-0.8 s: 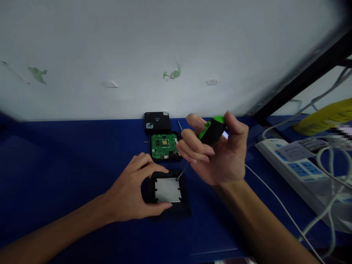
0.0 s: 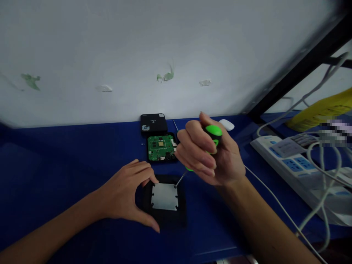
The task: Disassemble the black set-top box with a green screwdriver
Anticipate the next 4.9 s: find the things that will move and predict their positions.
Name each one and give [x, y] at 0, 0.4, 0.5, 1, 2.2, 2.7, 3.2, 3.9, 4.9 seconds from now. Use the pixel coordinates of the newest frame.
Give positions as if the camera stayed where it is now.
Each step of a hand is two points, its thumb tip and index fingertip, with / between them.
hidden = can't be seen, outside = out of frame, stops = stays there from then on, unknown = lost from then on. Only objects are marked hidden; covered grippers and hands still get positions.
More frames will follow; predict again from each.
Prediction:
green and black screwdriver: [206, 145] [202, 144] [202, 143] [204, 141] [197, 142] [198, 142] [194, 139] stops
black cover with silver metal plate: [164, 197] [165, 194] [165, 193] [165, 188] stops
left hand: [162, 234]/[156, 187] [166, 230]/[155, 184] [167, 229]/[155, 183] [168, 223]/[153, 182] [167, 218]/[154, 180] [168, 217]/[152, 182] [168, 219]/[152, 182] [168, 220]/[152, 183] [166, 210]/[152, 182]
right hand: [207, 101]/[214, 152] [231, 96]/[206, 143] [220, 96]/[213, 153] [221, 100]/[207, 148] [207, 100]/[198, 157] [206, 102]/[200, 161] [213, 99]/[190, 149] [219, 97]/[198, 156] [213, 100]/[192, 145]

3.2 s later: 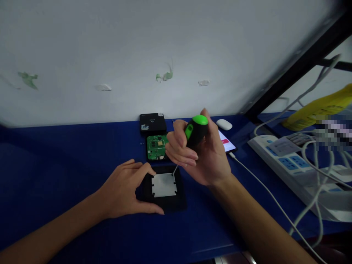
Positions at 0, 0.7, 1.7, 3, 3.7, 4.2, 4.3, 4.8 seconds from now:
left hand: [167, 217]/[151, 181] [167, 219]/[151, 182] [165, 208]/[151, 182] [162, 208]/[152, 182] [159, 209]/[157, 179] stops
right hand: [211, 98]/[189, 148] [217, 96]/[196, 154] [211, 100]/[191, 144] [213, 101]/[189, 143] [206, 100]/[190, 143] [209, 99]/[192, 148] [211, 100]/[191, 142] [221, 98]/[189, 142]

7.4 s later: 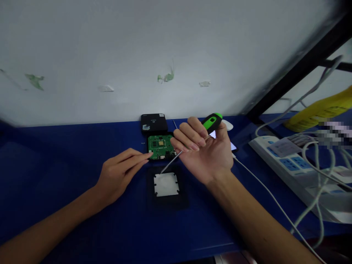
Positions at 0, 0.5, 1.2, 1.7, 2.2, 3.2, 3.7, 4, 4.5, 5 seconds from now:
green and black screwdriver: [203, 130] [201, 131] [194, 134] [194, 134] [195, 133] [193, 134] [193, 134] [193, 138] [191, 140] [187, 150]
tiny screw: [152, 153] [142, 153] [143, 153] [142, 153] [142, 152] hidden hidden hidden hidden hidden
left hand: [145, 161]/[154, 155] [141, 152]/[141, 153] [140, 151]/[138, 152] [141, 152]/[140, 152] [140, 151]/[141, 152] [140, 155]/[140, 151] [156, 189]/[156, 171] [157, 204]/[159, 176] [160, 202]/[159, 180] [161, 202]/[158, 182]
right hand: [214, 110]/[206, 137] [215, 108]/[205, 138] [208, 107]/[199, 142] [207, 108]/[199, 141] [202, 108]/[198, 141] [205, 105]/[196, 142] [204, 104]/[197, 143] [203, 105]/[194, 149] [200, 107]/[194, 155] [195, 113]/[190, 174]

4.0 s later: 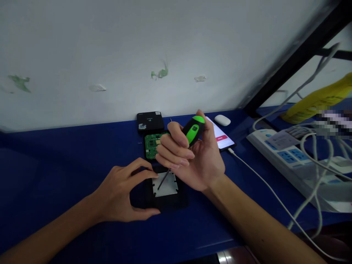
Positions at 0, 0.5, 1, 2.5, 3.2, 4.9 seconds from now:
green and black screwdriver: [189, 136] [187, 139] [182, 151] [176, 169] [176, 165] [164, 172]
black cover with silver metal plate: [166, 185] [167, 186] [167, 189] [167, 192] [167, 195] hidden
left hand: [157, 205]/[157, 177] [159, 203]/[157, 181] [160, 203]/[157, 183] [159, 206]/[156, 187] [159, 208]/[157, 191] unknown
right hand: [198, 102]/[190, 148] [195, 103]/[190, 154] [190, 111]/[187, 176] [188, 148]/[161, 178] [178, 123]/[170, 187] [169, 158]/[158, 169]

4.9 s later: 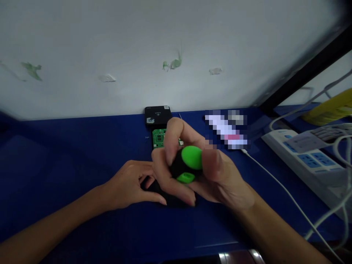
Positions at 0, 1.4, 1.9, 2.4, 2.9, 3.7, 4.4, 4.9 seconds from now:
green and black screwdriver: [186, 165] [194, 165] [190, 156] [194, 148] [201, 160] [200, 151] [203, 153] [208, 151]
black cover with silver metal plate: hidden [174, 196] [174, 192] [174, 186] stops

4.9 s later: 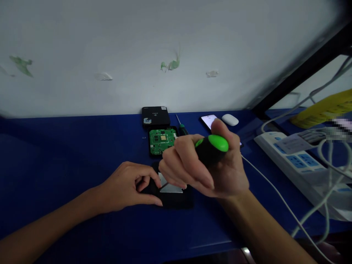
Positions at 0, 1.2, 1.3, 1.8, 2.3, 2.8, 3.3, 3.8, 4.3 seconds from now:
green and black screwdriver: [206, 153] [182, 152] [186, 147] [200, 149] [200, 152] [204, 149] [204, 154] [204, 161] [201, 156]
left hand: [162, 203]/[160, 189] [162, 203]/[161, 185] [162, 203]/[162, 183] [162, 203]/[161, 186] [165, 202]/[162, 184] [164, 202]/[160, 185] [164, 203]/[160, 185] [164, 202]/[162, 188] [162, 190]/[162, 188]
right hand: [226, 102]/[212, 181] [188, 100]/[173, 163] [191, 97]/[182, 159] [203, 108]/[196, 156] [219, 117]/[192, 149] [223, 106]/[197, 158] [205, 112]/[199, 176] [203, 133]/[192, 161] [215, 123]/[187, 163]

